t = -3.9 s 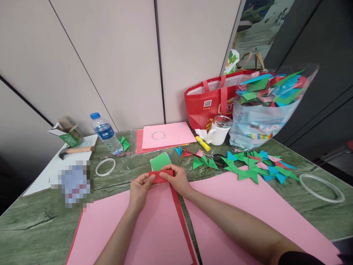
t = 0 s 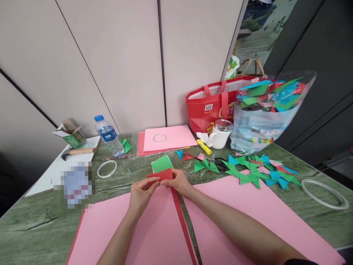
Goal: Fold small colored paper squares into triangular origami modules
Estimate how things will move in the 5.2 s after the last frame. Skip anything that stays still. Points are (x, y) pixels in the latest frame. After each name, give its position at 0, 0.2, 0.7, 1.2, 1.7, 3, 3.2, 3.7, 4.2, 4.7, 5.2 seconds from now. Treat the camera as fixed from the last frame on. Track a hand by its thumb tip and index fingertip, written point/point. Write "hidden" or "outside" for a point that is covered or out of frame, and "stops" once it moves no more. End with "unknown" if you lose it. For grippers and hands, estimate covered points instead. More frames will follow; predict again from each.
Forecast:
small red paper square: (162, 175) (159, 175) (157, 174) (158, 174) (154, 171) (154, 176) (160, 173) (159, 171) stops
left hand: (160, 182)/(160, 179) (157, 180)/(157, 176) (159, 180)/(157, 178) (158, 182)/(158, 176) (150, 175)/(141, 159) (155, 177)/(143, 161) (153, 177)/(154, 165) (158, 186)/(163, 179) (158, 180)/(156, 167) (159, 181)/(159, 171) (157, 178)/(157, 172)
right hand: (161, 182)/(161, 178) (162, 181)/(163, 176) (162, 180)/(165, 176) (160, 183)/(159, 175) (165, 176)/(160, 171) (160, 180)/(157, 168) (167, 171)/(166, 160) (164, 176)/(161, 168) (164, 175)/(162, 169) (161, 182)/(162, 169) (161, 182)/(162, 171)

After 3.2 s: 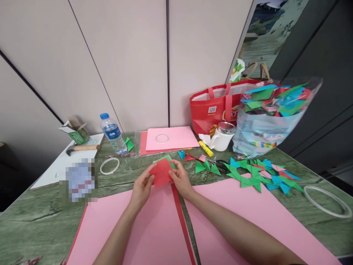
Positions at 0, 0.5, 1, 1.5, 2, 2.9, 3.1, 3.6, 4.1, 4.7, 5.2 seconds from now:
left hand: (155, 176)/(156, 164) (159, 185)/(164, 179) (159, 178)/(158, 166) (160, 180)/(160, 170) (159, 177)/(159, 172) (160, 178)/(160, 173) (161, 179)/(160, 175) (161, 180)/(159, 177) (161, 179)/(160, 173) (155, 176)/(155, 171) (159, 177)/(159, 171)
right hand: (169, 170)/(168, 160) (166, 176)/(163, 167) (166, 174)/(163, 169) (162, 181)/(164, 169) (162, 181)/(163, 170) (161, 183)/(163, 171) (161, 182)/(163, 171) (159, 185)/(163, 172) (167, 174)/(168, 171) (160, 186)/(158, 180) (163, 176)/(167, 173)

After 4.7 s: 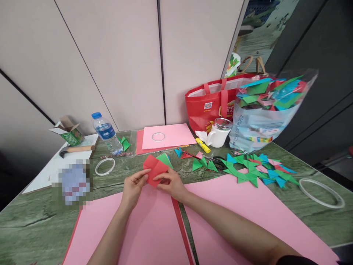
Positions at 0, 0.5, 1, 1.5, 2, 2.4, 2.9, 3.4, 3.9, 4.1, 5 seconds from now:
left hand: (150, 175)/(150, 170) (154, 177)/(155, 170) (158, 180)/(156, 170) (155, 177)/(155, 169) (159, 179)/(156, 170) (158, 178)/(157, 174) (158, 179)/(157, 176) (156, 178)/(154, 172) (153, 180)/(152, 172) (152, 179)/(151, 171) (150, 175)/(149, 167)
right hand: (156, 185)/(153, 180) (159, 175)/(163, 172) (158, 176)/(164, 173) (159, 176)/(162, 173) (159, 176)/(162, 173) (160, 174)/(160, 172) (159, 177)/(159, 174) (160, 176)/(160, 168) (159, 176)/(158, 171) (161, 174)/(165, 171) (157, 185)/(154, 179)

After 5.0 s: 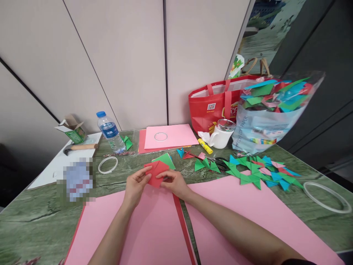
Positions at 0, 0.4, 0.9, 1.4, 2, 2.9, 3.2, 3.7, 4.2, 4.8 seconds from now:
left hand: (153, 174)/(152, 167) (153, 174)/(151, 166) (157, 177)/(157, 167) (160, 179)/(158, 166) (160, 179)/(159, 166) (161, 179)/(159, 167) (158, 176)/(158, 167) (160, 179)/(158, 168) (156, 178)/(154, 166) (152, 173)/(148, 160)
right hand: (159, 184)/(156, 178) (158, 186)/(158, 181) (161, 176)/(166, 174) (162, 175)/(166, 173) (162, 174)/(166, 172) (163, 172)/(167, 173) (163, 172)/(167, 173) (162, 174)/(167, 174) (165, 172)/(168, 162) (165, 171)/(162, 170)

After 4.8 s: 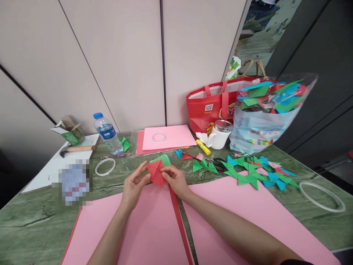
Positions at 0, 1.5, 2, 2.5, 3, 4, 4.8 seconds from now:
left hand: (150, 176)/(146, 162) (152, 180)/(153, 171) (156, 181)/(153, 169) (153, 178)/(149, 167) (154, 179)/(150, 168) (154, 178)/(154, 169) (156, 180)/(153, 169)
right hand: (163, 174)/(160, 172) (158, 180)/(160, 181) (159, 178)/(162, 178) (158, 182)/(161, 175) (159, 179)/(161, 175) (161, 177)/(159, 172) (159, 181)/(159, 173)

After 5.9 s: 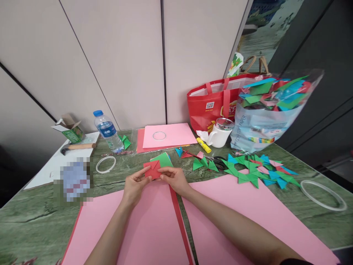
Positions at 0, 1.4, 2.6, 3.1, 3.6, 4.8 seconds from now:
left hand: (153, 177)/(150, 166) (155, 178)/(155, 174) stops

